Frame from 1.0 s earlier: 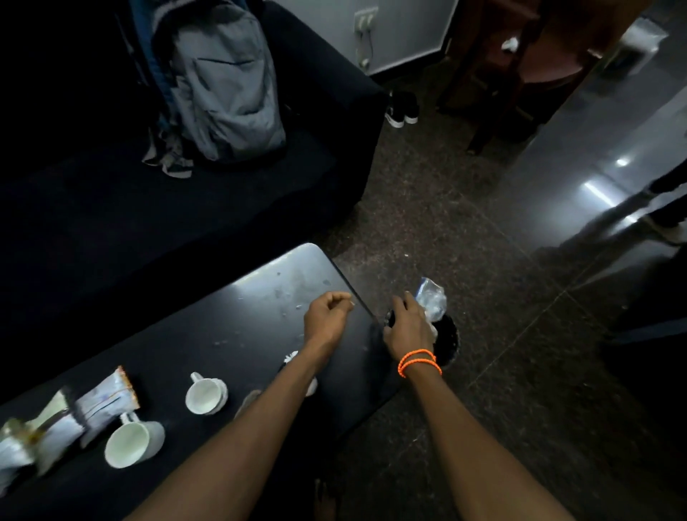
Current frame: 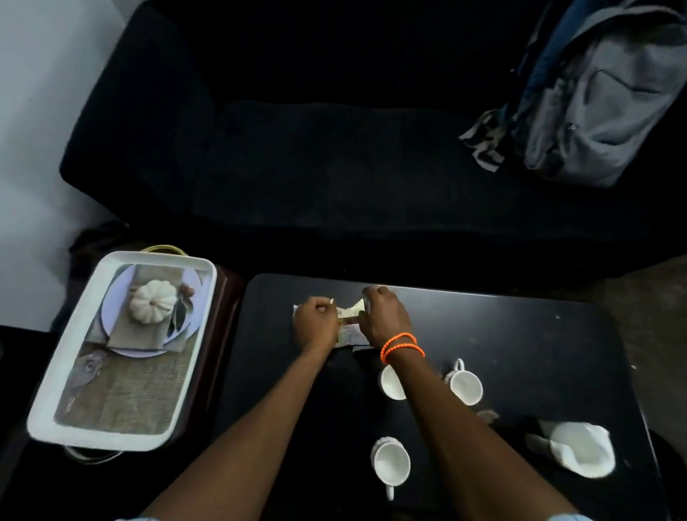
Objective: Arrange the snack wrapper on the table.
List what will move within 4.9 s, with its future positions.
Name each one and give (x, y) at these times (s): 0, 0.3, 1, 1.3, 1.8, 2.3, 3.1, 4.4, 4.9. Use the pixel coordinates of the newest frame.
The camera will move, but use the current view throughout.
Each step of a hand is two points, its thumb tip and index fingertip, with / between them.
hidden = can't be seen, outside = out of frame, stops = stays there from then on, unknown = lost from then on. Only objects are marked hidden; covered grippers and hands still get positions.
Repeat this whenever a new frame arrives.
green snack packet: (311, 315) (313, 312) (336, 286) (398, 292) (479, 324) (480, 327) stops
maroon and yellow snack packet: (349, 324) (349, 324) (349, 324) (349, 324) (349, 324) (349, 324) (345, 324) (425, 318) (425, 319)
left hand: (329, 307)/(334, 304) (299, 303)/(306, 323) (329, 286)/(343, 289) (384, 287)/(390, 288) (470, 326)/(466, 308) (475, 332)/(465, 308) (325, 306)/(332, 325) (417, 313)/(414, 295) (418, 330)/(421, 306)
right hand: (361, 313)/(365, 292) (322, 317)/(332, 300) (344, 293)/(347, 289) (401, 305)/(411, 291) (477, 333)/(492, 319) (479, 339)/(487, 323) (348, 311)/(355, 318) (425, 320)/(439, 307) (424, 333)/(428, 307)

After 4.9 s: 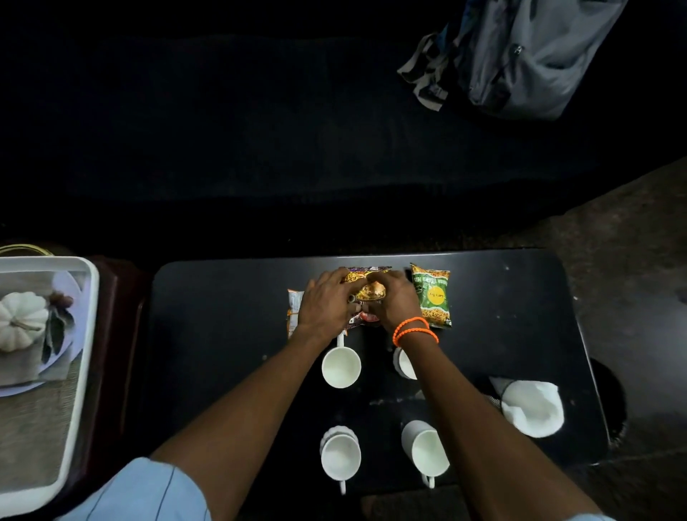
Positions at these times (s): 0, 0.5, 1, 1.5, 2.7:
maroon and yellow snack packet: (367, 293) (353, 296) (363, 297) stops
orange and white snack packet: (303, 308) (315, 315) (290, 297) (292, 311) (290, 305)
left hand: (361, 305)/(364, 277) (310, 320)/(313, 293) (293, 305)/(285, 279) (272, 298)/(276, 284) (296, 302)/(290, 275)
right hand: (368, 308)/(371, 278) (349, 289)/(356, 272) (332, 282)/(333, 288) (302, 302)/(316, 296) (309, 292)/(314, 276)

